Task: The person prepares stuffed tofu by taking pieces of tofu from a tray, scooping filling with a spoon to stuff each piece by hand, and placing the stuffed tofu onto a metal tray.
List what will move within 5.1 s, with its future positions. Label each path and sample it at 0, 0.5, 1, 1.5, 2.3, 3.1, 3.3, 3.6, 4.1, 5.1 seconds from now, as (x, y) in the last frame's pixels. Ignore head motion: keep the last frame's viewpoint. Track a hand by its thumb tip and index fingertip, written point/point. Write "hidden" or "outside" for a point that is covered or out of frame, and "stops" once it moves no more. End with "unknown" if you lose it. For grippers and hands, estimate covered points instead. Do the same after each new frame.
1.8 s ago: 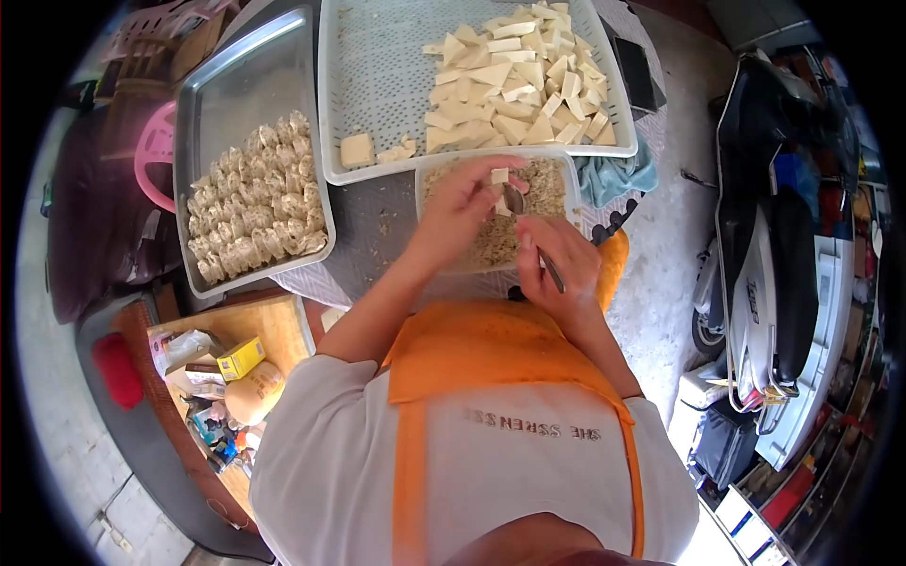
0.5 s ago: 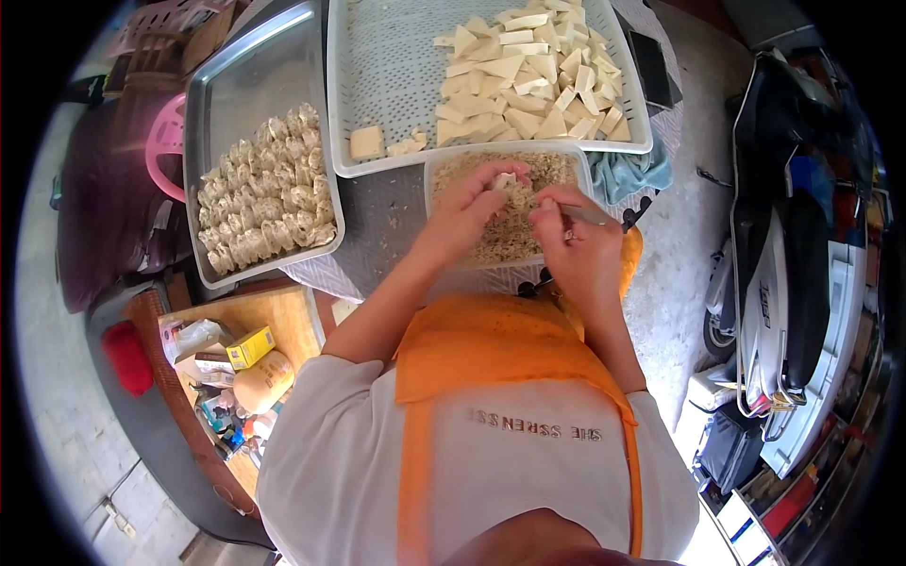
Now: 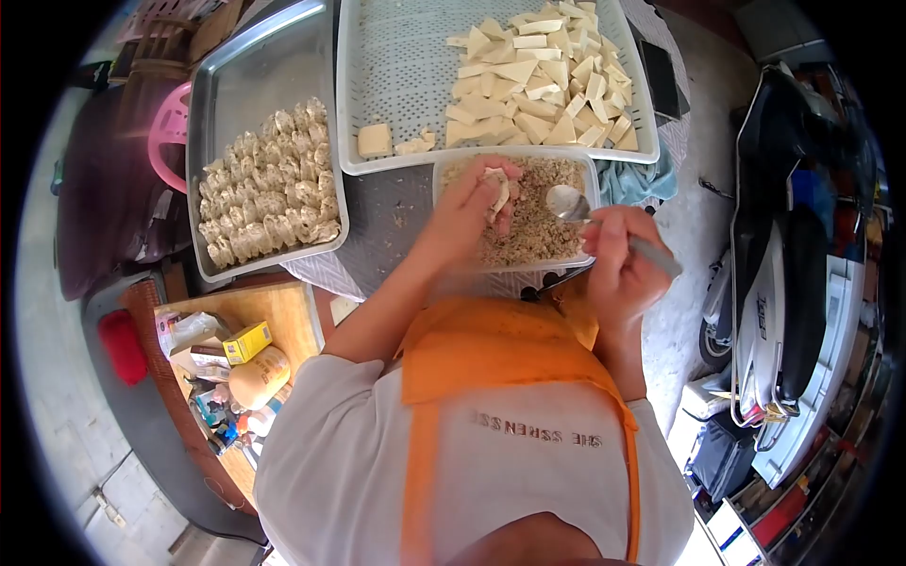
metal spoon: (602, 225) (572, 205) (548, 209) (535, 195) (570, 216) (587, 206) (573, 207) (571, 210) stops
tofu piece: (497, 190) (498, 194) (490, 195) (489, 194) hidden (498, 204) (488, 205) (484, 207) (489, 214) (271, 216)
left hand: (502, 186)/(516, 175) (495, 177)/(514, 183) (465, 159)/(504, 174) (463, 161)/(507, 177) (497, 169)/(499, 209) (508, 187)/(515, 198) (488, 177)/(494, 205) (477, 159)/(514, 192) (491, 172)/(495, 215) (279, 215)/(278, 199)
right hand: (602, 218)/(597, 220) (589, 201)/(571, 200) (550, 207)/(539, 208) (551, 190)/(535, 193) (589, 207)/(573, 209) (604, 201)/(589, 200) (584, 203)/(571, 204) (577, 205)/(563, 211) (573, 207)/(561, 216) (566, 208)/(558, 214)

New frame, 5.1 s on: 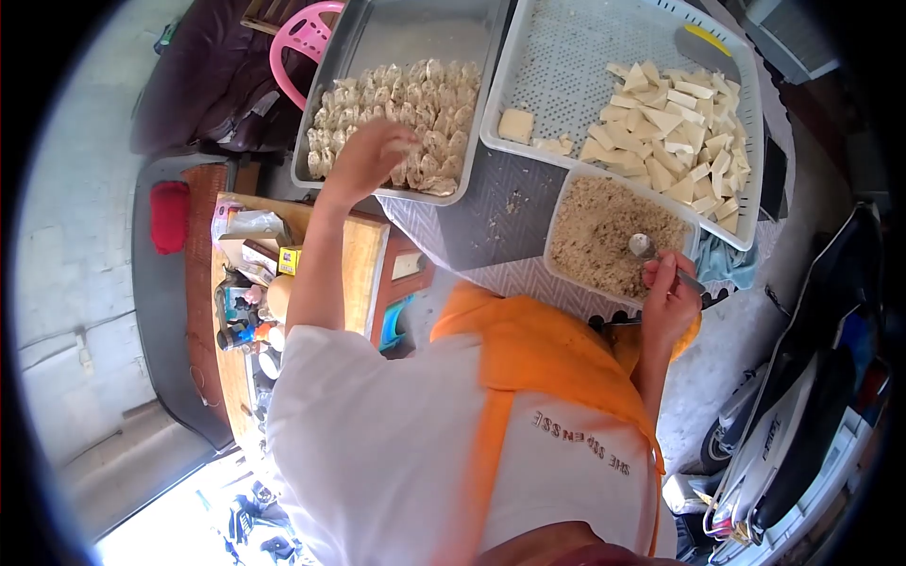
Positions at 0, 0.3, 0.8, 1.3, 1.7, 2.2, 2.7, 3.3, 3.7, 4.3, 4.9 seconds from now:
metal spoon: (665, 265) (665, 264) (663, 262) (681, 286) (675, 261) (673, 293) (643, 282) (639, 236) (684, 267) (673, 286) (679, 277)
tofu piece: (401, 147) (407, 179) stops
tofu piece: hidden hidden hidden hidden (592, 116) (625, 215) (635, 232) (606, 204) (627, 230) (623, 231) (618, 233)
left hand: (407, 151)/(412, 135) (399, 158)/(406, 153) (617, 110)/(615, 95) (655, 139)/(658, 119) (604, 128)/(614, 111) (625, 219)/(646, 191) (628, 231)/(660, 218) (607, 209)/(629, 196) (615, 236)/(654, 221) (628, 233)/(644, 225) (626, 218)/(637, 229)
right hand: (669, 258)/(658, 260) (668, 259)/(657, 259) (665, 258)/(658, 263) (684, 276)/(675, 288) (670, 259)/(668, 262) (670, 277)/(670, 273) (637, 278)/(643, 266) (641, 230)/(626, 242) (698, 263)/(682, 259) (672, 265)/(668, 274) (697, 272)/(683, 269)

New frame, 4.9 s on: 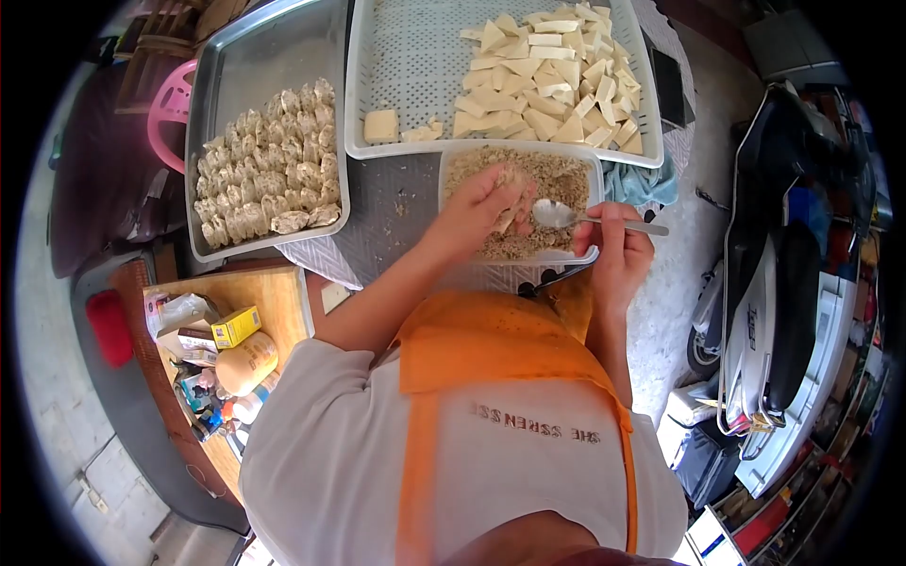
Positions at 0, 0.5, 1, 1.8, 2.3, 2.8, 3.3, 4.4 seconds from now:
metal spoon: (589, 221) (550, 211) (575, 214) (560, 210) (564, 211) (581, 212) (594, 211) (581, 211)
tofu piece: (510, 198) (507, 188) (501, 178) (501, 205) (513, 186) (500, 203) stops
left hand: (513, 181)/(530, 187) (485, 162)/(520, 177) (503, 167)/(521, 170) (503, 174)/(510, 209) (512, 183)/(516, 216) (508, 171)/(527, 195) (499, 162)/(530, 190) (505, 170)/(520, 198)
right hand: (606, 209)/(590, 212) (568, 203)/(554, 202) (589, 207)/(574, 206) (561, 204)/(554, 216) (561, 205)/(554, 218) (588, 208)/(575, 208) (604, 209)/(592, 204) (590, 206)/(580, 204)

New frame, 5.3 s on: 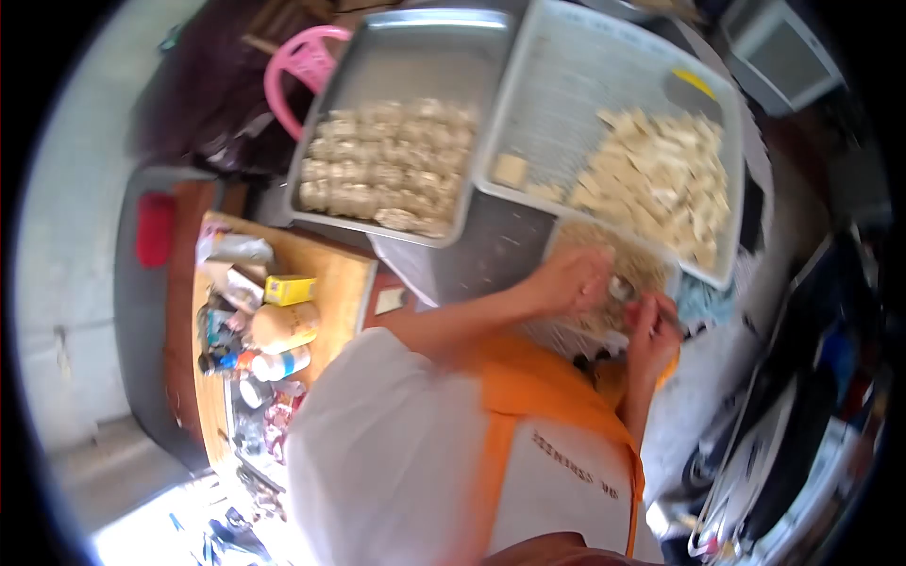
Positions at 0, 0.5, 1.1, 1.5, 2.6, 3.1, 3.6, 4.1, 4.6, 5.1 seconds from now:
tofu piece: (430, 125) (367, 81) (373, 87) (373, 87) (373, 87) (356, 87) (341, 111) stops
left hand: (601, 253)/(589, 287) (388, 69)/(388, 62) (363, 79)/(363, 72) (355, 115)/(347, 111) (371, 72)/(369, 63) (358, 93)/(366, 83) (333, 107)/(350, 100) (547, 108)/(556, 98) (633, 137)/(624, 112) (588, 153)/(599, 139)

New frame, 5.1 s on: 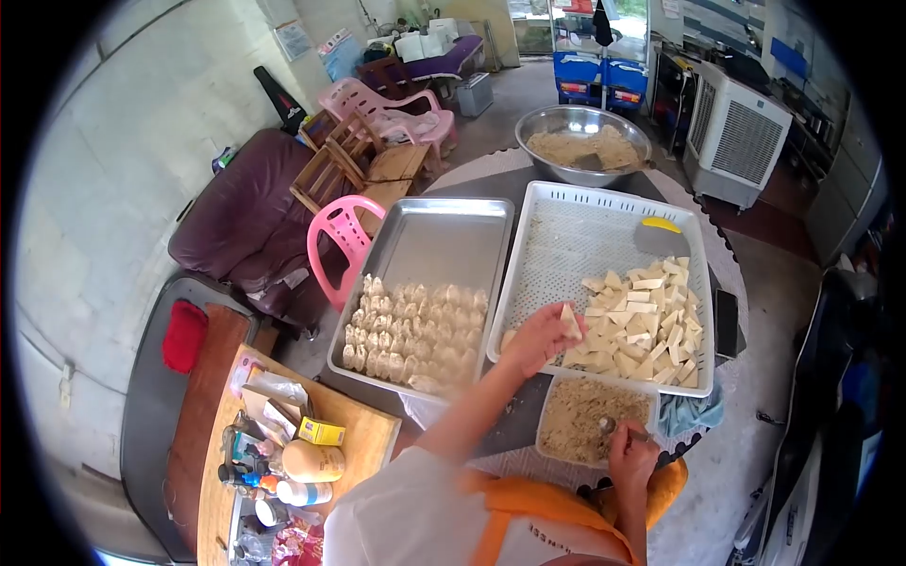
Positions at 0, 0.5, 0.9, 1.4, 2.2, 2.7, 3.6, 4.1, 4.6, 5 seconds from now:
metal spoon: (626, 430) (642, 445) (615, 444) (610, 433) (635, 422) (616, 428) (624, 425) (617, 422) (647, 431) (640, 432)
tofu piece: (571, 323) (591, 403) (595, 406) (590, 411) (591, 409) (601, 411) (594, 410) (589, 405) (588, 420) hidden
left hand: (568, 321)/(577, 308) (594, 402)/(606, 389) (593, 411)/(611, 387) (590, 414)/(608, 402) (586, 416)/(611, 405) (596, 411)/(609, 402) (601, 409)/(607, 406) (588, 382)/(604, 388) (599, 405)/(605, 404) (594, 396)/(594, 409)
right hand: (626, 427)/(623, 430) (644, 439)/(640, 434) (616, 438)/(611, 434) (612, 427)/(608, 421) (642, 417)/(630, 416) (612, 419)/(611, 422) (626, 415)/(617, 423) (629, 417)/(618, 421) (652, 426)/(640, 429) (639, 432)/(627, 439)

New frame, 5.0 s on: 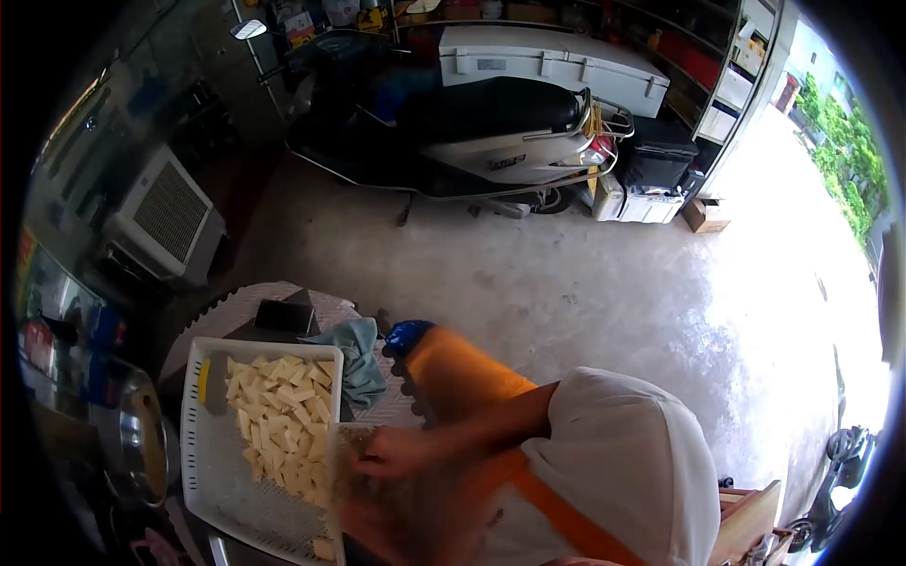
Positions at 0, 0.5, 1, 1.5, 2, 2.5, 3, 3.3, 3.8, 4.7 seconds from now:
tofu piece: hidden hidden hidden (376, 507) (342, 499) (354, 500) (349, 502) (347, 504) (363, 512) (344, 498)
left hand: (343, 496)/(358, 489) (351, 494)/(361, 490) (364, 496)/(359, 492) (358, 492)/(373, 499) (317, 502)/(334, 495) (354, 490)/(345, 481) (332, 508)/(353, 512) (339, 502)/(366, 506) (338, 499)/(358, 495) (340, 497)/(332, 490)
right hand: (359, 467)/(373, 468) (359, 465)/(372, 466) (363, 468)/(377, 467) (364, 470)/(379, 468) (361, 462)/(369, 466) (350, 446)/(354, 454) (357, 464)/(362, 470) (360, 467)/(367, 470) (363, 466)/(370, 468) (351, 448)/(356, 459)

